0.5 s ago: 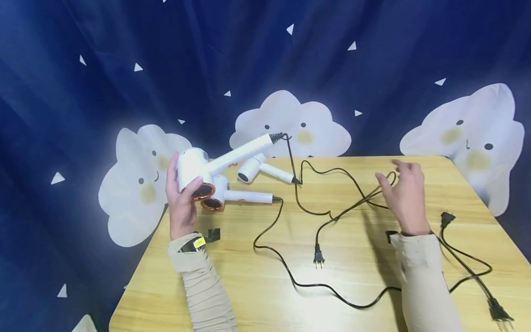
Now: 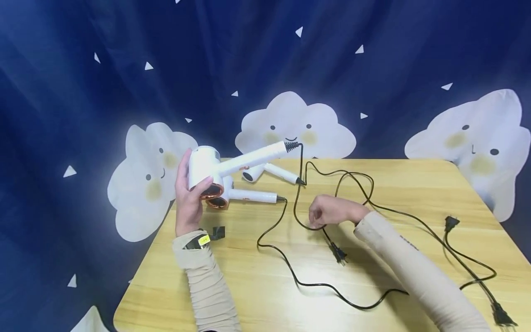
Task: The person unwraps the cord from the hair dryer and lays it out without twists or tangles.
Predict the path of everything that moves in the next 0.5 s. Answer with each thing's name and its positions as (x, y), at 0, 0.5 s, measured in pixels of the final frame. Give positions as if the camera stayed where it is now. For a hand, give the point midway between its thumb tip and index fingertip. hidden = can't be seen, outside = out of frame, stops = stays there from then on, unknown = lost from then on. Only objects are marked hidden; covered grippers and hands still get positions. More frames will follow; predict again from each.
right hand: (313, 227) (336, 243)

